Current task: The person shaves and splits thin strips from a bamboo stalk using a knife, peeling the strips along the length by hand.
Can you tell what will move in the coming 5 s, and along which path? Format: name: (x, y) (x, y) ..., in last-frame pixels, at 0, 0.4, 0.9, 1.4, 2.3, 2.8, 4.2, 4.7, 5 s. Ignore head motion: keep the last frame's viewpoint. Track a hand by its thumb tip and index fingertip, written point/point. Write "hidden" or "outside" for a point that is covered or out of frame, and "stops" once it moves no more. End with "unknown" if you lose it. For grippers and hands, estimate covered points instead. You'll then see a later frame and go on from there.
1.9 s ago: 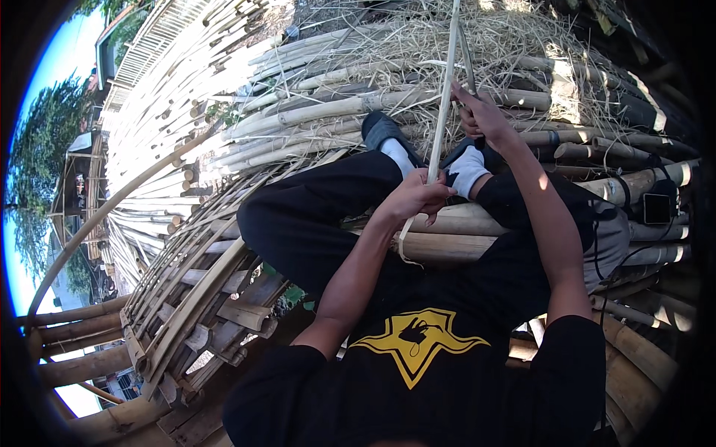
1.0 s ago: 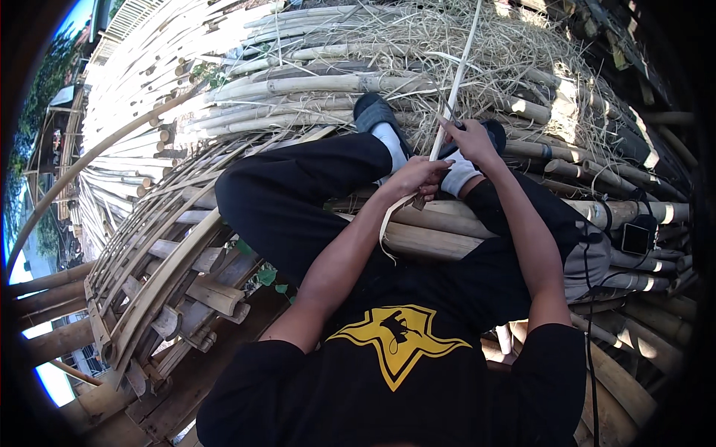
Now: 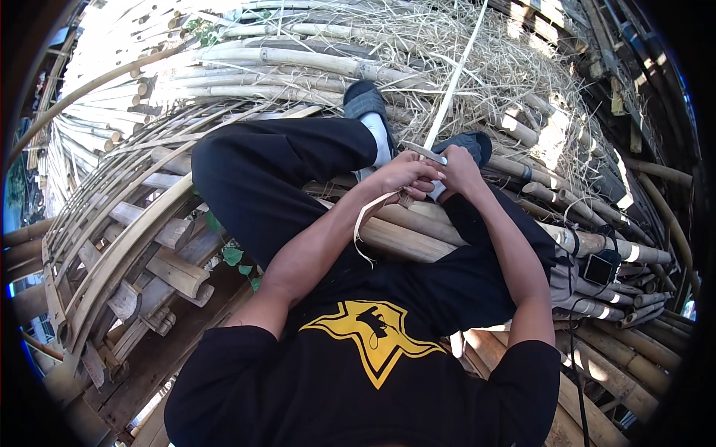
long thin bamboo strip: (446, 103) (453, 108) (447, 96) (436, 97) (442, 102) (435, 99) (449, 102) (439, 106) (433, 109)
knife with dark handle: (428, 154) (507, 117) (434, 138) (426, 151) (423, 148) (458, 111) (546, 120) (410, 158) (490, 112)
left hand: (443, 176)/(427, 168) (441, 183)/(422, 176) (446, 169)/(424, 167) (434, 181)/(419, 168) (419, 164)/(418, 166) (414, 164)/(410, 164) (434, 184)/(416, 171) (423, 181)/(417, 177) (418, 189)/(406, 176)
right hand: (434, 162)/(443, 166) (490, 129)/(493, 137) (439, 156)/(454, 161) (439, 157)/(446, 158) (437, 164)/(447, 168) (468, 132)/(474, 133) (535, 128)/(536, 140) (429, 167)/(440, 167) (488, 133)/(494, 138)

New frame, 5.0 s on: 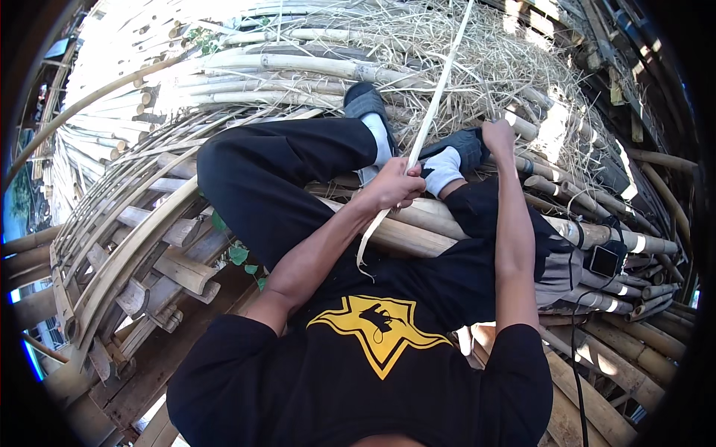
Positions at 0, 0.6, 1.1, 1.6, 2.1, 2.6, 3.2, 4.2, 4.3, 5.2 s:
long thin bamboo strip: (433, 107) (440, 102) (473, 116) (448, 116) (432, 106) (433, 120) (416, 120) (436, 99) (430, 104) (414, 111)
knife with dark handle: (491, 110) (421, 146) (495, 100) (458, 115) (425, 128) (418, 128) (404, 135) (465, 141) (465, 141) (479, 136)
left hand: (421, 186)/(408, 174) (434, 175)/(418, 165) (446, 197)/(424, 187) (442, 175)/(435, 184) (416, 138)/(423, 147) (421, 169)/(417, 160) (406, 151)/(412, 156) (408, 170)/(406, 183) (407, 169)/(405, 182) (395, 159)/(395, 173)
right hand: (489, 130)/(496, 135) (436, 154)/(444, 156) (501, 103)/(493, 121) (438, 118)/(438, 131) (436, 145)/(445, 152) (434, 146)/(441, 151) (421, 153)/(429, 153) (457, 147)/(461, 162) (457, 145)/(461, 161) (475, 132)/(471, 149)

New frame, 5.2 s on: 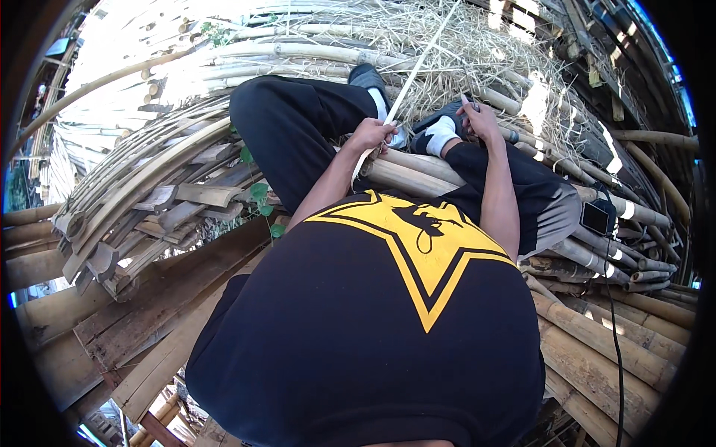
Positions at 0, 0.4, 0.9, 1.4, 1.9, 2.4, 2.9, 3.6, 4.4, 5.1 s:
long thin bamboo strip: (409, 82) (412, 81) (411, 84) (420, 74) (421, 63) (415, 65) (430, 76) (422, 76) (419, 76) (417, 71)
knife with dark handle: (465, 102) (463, 103) (461, 105) (404, 104) (410, 106) (445, 72) (447, 66) (410, 110) (422, 93) (441, 68)
left hand: (395, 122)/(395, 135) (395, 118)/(397, 125) (395, 122)/(398, 129) (405, 112)/(410, 119) (412, 105)/(412, 112) (402, 100)/(401, 107) (422, 117)/(422, 125) (410, 110)/(415, 115) (415, 110)/(420, 113) (411, 107)/(417, 109)
right hand: (461, 98)/(459, 114) (454, 100)/(455, 117) (456, 99)/(453, 116) (413, 118)/(426, 123) (421, 117)/(431, 118) (451, 77)/(458, 82) (437, 78)/(440, 92) (421, 119)/(433, 123) (441, 101)/(451, 103) (456, 78)/(464, 78)

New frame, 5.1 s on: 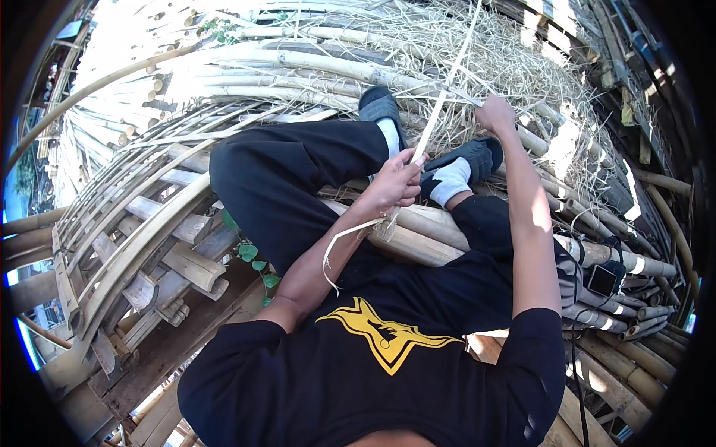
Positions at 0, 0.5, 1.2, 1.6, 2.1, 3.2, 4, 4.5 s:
long thin bamboo strip: (435, 113) (435, 107) (435, 114) (436, 118) (449, 138) (440, 119) (436, 121) (430, 118)
knife with dark handle: (463, 96) (440, 118) (493, 84) (471, 112) (460, 107) (462, 132) (424, 162) (432, 139)
right hand: (479, 110)/(488, 111) (452, 142)/(465, 141) (501, 97)/(507, 103) (473, 133)/(471, 149) (444, 129)/(448, 139) (454, 142)/(467, 153) (448, 176)/(457, 176) (456, 141)/(460, 139)

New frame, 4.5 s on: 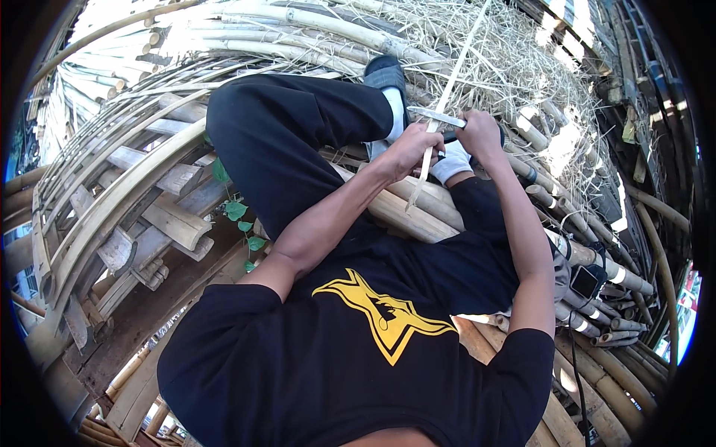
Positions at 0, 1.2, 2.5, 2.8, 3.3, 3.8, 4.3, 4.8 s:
long thin bamboo strip: (446, 95) (457, 79) (443, 73) (463, 73) (448, 79) (457, 76) (443, 86) (432, 64)
knife with dark handle: (440, 117) (443, 115) (471, 90) (508, 99) (431, 125) (516, 95) (425, 131) (512, 99)
left hand: (444, 148)/(437, 145) (435, 131)/(433, 143) (424, 129)/(422, 135) (439, 130)/(438, 140) (432, 134)/(430, 142) (427, 137)/(425, 144) (433, 135)/(430, 146) (413, 133)/(415, 145)
right hand: (464, 124)/(467, 122) (451, 131)/(457, 136) (473, 103)/(480, 110) (505, 116)/(512, 126) (440, 138)/(452, 142) (516, 121)/(522, 128) (440, 143)/(448, 145) (508, 114)/(515, 122)

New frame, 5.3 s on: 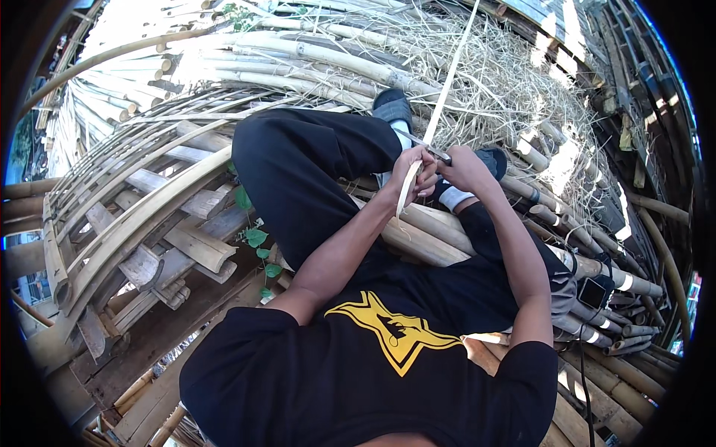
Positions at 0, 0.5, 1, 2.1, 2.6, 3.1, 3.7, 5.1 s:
long thin bamboo strip: (442, 101) (443, 105) (455, 101) (453, 133) (445, 146) (440, 138) (449, 137) (466, 139)
knife with dark handle: (433, 151) (485, 120) (480, 130) (462, 141) (446, 144) (408, 149) (409, 148) (421, 139)
left hand: (429, 153)/(420, 169) (425, 156)/(426, 160) (433, 161)/(438, 169) (415, 227)/(413, 234) (390, 219)/(394, 224) (404, 176)/(410, 185) (424, 175)/(412, 181) (434, 182)/(424, 195)
right hand: (439, 163)/(449, 167) (478, 132)/(483, 138) (466, 151)/(465, 170) (445, 141)/(446, 158) (425, 150)/(431, 158) (421, 175)/(432, 178) (435, 166)/(442, 160) (440, 157)/(448, 150)

